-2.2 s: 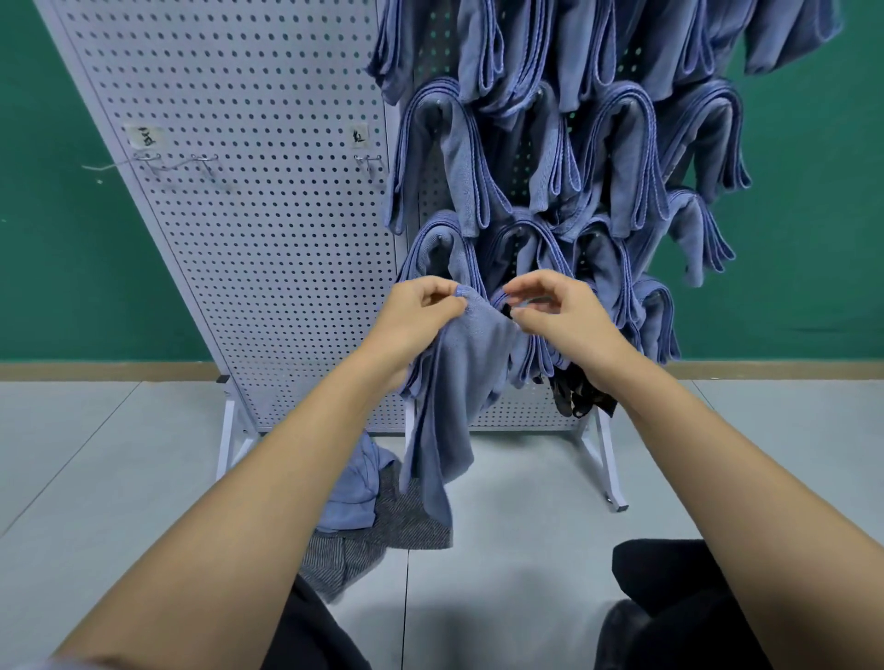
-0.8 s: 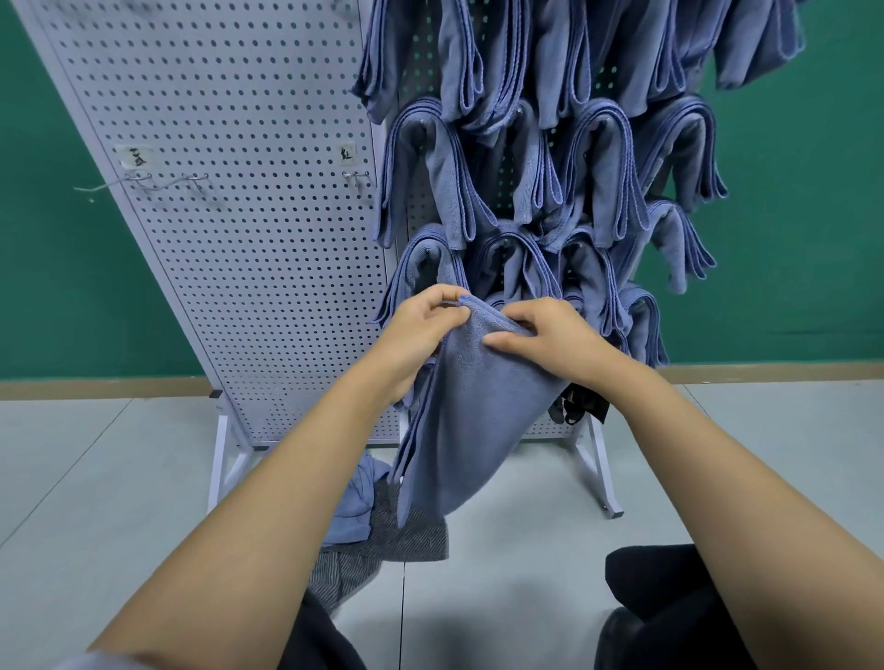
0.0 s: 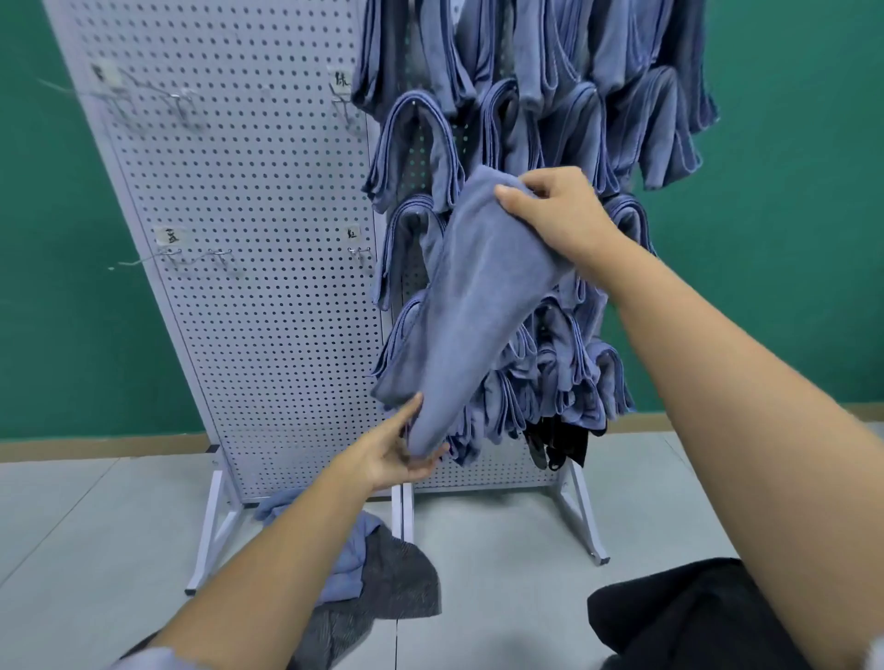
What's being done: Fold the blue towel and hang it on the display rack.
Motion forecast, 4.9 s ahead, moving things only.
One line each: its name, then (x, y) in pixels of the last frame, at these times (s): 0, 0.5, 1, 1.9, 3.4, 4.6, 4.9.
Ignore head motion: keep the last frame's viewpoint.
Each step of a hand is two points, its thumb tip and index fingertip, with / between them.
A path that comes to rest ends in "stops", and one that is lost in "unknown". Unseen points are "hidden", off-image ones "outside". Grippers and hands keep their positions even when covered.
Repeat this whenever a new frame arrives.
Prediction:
blue towel: (467, 311) (427, 405) (390, 437) (393, 394) (414, 291) (370, 299) (368, 313)
left hand: (431, 404)/(435, 426) (331, 388)/(337, 396) (283, 414)/(292, 422) (267, 394)/(280, 392) (429, 332)/(378, 302) (337, 276)/(333, 272) (325, 289)/(331, 284)
right hand: (499, 189)/(527, 222) (515, 360)/(509, 376) (477, 395)/(468, 407) (490, 388)/(474, 379) (417, 221)/(415, 216) (362, 325)/(379, 273) (388, 299)/(381, 280)

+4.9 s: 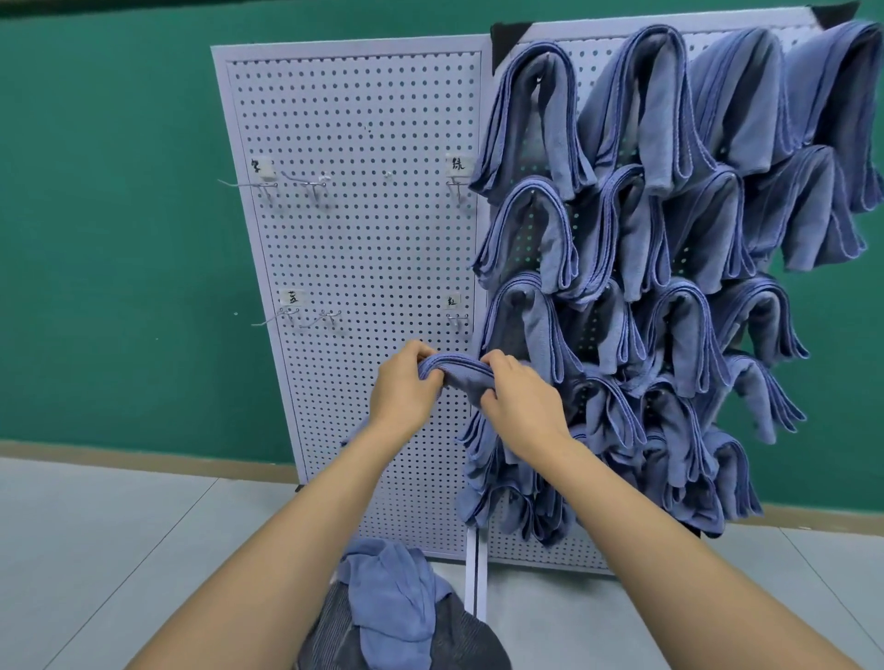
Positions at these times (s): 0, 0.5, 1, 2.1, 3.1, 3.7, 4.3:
blue towel: (456, 370) (453, 289) (449, 320) (450, 331) stops
blue towel: (391, 564) (391, 564) (391, 564) (391, 564) (390, 573) (442, 544) (516, 618)
left hand: (434, 369)/(439, 365) (433, 290)/(440, 283) (429, 345)/(423, 322) (342, 538)/(345, 535) (392, 586)/(400, 577) (416, 451)/(412, 451) (548, 604)/(528, 584)
right hand: (494, 381)/(487, 361) (488, 303)/(484, 291) (468, 353)/(479, 354) (412, 545)/(412, 545) (406, 580)/(406, 584) (460, 499)/(481, 502) (564, 478)/(553, 483)

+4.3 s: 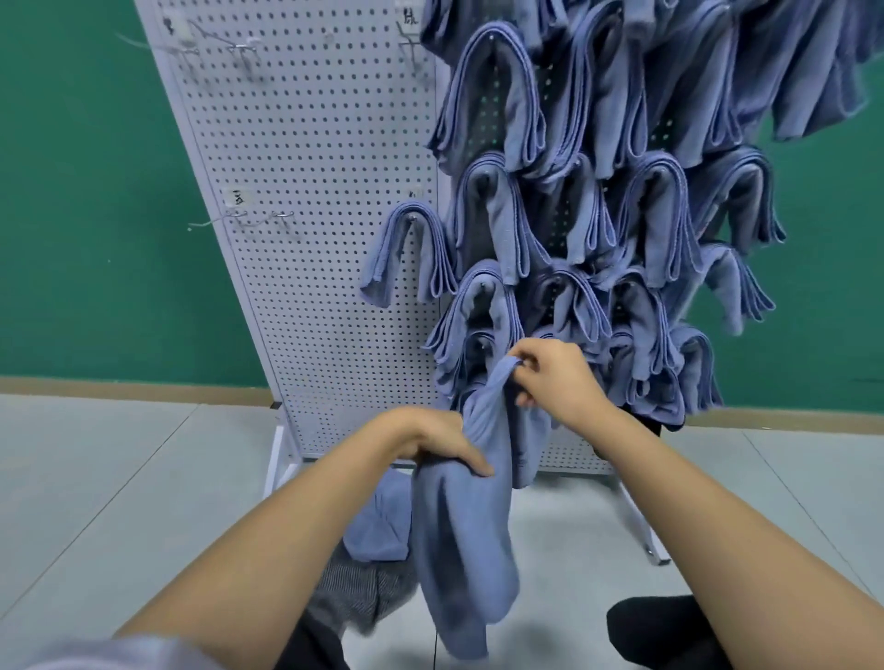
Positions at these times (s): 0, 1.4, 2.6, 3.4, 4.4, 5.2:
blue towel: (472, 497) (513, 426) (497, 423) (510, 442) (503, 417) (518, 416)
left hand: (499, 479)/(485, 467) (403, 341)/(405, 351) (393, 366)/(399, 347) (441, 342)/(440, 343) (507, 336)/(519, 332) (463, 344)/(470, 342)
right hand: (522, 367)/(510, 371) (615, 336)/(601, 339) (621, 378)/(617, 361) (587, 353)/(593, 355) (576, 351)/(563, 333) (564, 358)/(579, 343)

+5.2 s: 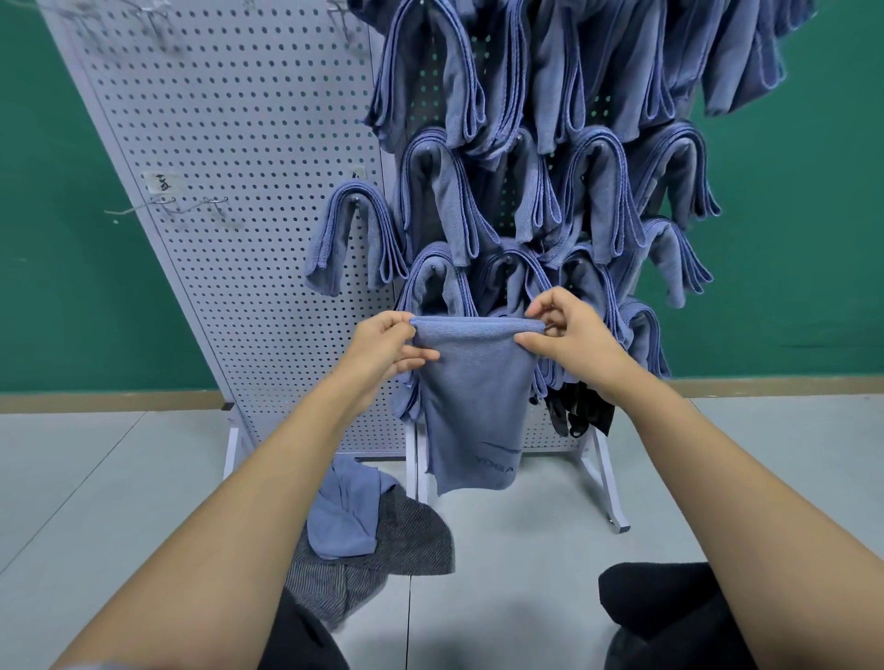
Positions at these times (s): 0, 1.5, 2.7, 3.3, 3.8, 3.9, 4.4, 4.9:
blue towel: (474, 398) (457, 267) (314, 294) (262, 240) (278, 258) (281, 247) (289, 197) (254, 245)
left hand: (415, 328)/(421, 326) (405, 348)/(422, 369) (176, 277)/(201, 284) (57, 231)/(57, 220) (184, 330)/(178, 313) (192, 344)/(198, 323) (336, 271)/(286, 228) (220, 238)/(225, 211)
right hand: (516, 337)/(529, 321) (496, 135)/(504, 167) (424, 267)/(423, 282) (426, 209)/(402, 208) (368, 167)/(361, 155) (347, 133)/(339, 121) (269, 109)/(272, 109) (357, 224)/(349, 205)

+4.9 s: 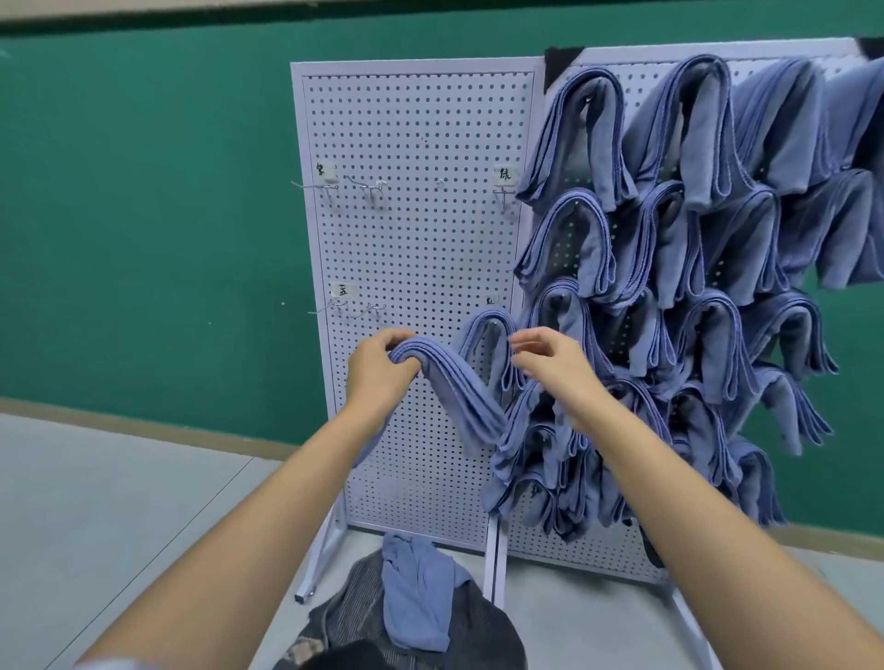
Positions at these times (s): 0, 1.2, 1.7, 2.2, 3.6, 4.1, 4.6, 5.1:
blue towel: (431, 362) (365, 296) (371, 318) stops
blue towel: (418, 591) (418, 591) (418, 591) (418, 591) (474, 540) (528, 565) (551, 497) (540, 478)
left hand: (413, 357)/(420, 338) (336, 302)/(353, 290) (358, 341)/(360, 325) (366, 466)/(369, 460) (455, 469)/(455, 476) (585, 522)/(567, 508) (536, 418)/(559, 418) (529, 410)/(552, 412)
right hand: (514, 358)/(509, 342) (380, 305)/(377, 290) (374, 340)/(384, 321) (419, 475)/(415, 463) (479, 495)/(488, 504) (579, 406)/(577, 408) (623, 464)/(618, 486) (593, 480)/(599, 493)

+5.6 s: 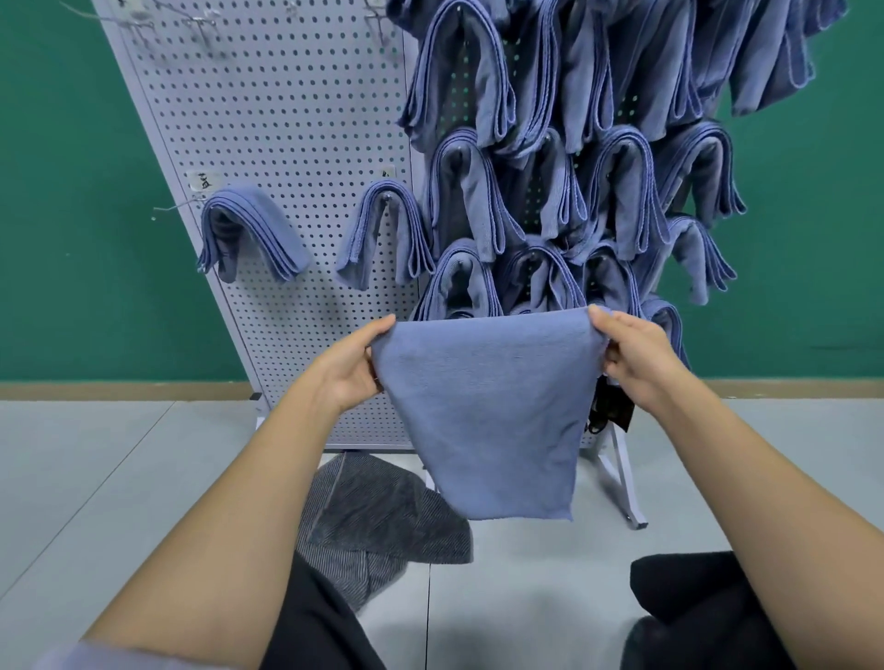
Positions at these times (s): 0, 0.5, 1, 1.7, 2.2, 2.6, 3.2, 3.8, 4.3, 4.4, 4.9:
blue towel: (493, 407) (499, 394) (504, 407) (505, 414) (505, 398) (502, 398) (487, 417) (523, 390) (520, 398) (525, 404) (573, 299)
left hand: (400, 319)/(408, 330) (388, 324)/(391, 333) (392, 329)/(381, 327) (393, 355)/(400, 342) (395, 323)/(395, 331) (484, 318)/(484, 317) (488, 321)/(497, 319) (473, 320)/(483, 318) (527, 319)/(537, 315) (523, 313)/(530, 310) (498, 356)/(482, 352)
right hand: (586, 308)/(580, 319) (606, 307)/(596, 314) (618, 321)/(625, 321) (623, 352)/(611, 345) (607, 315)/(627, 329) (517, 319)/(522, 315) (521, 337)/(508, 319) (544, 323)/(552, 321) (538, 357)/(552, 346) (539, 346)/(572, 354) (550, 218)/(588, 243)

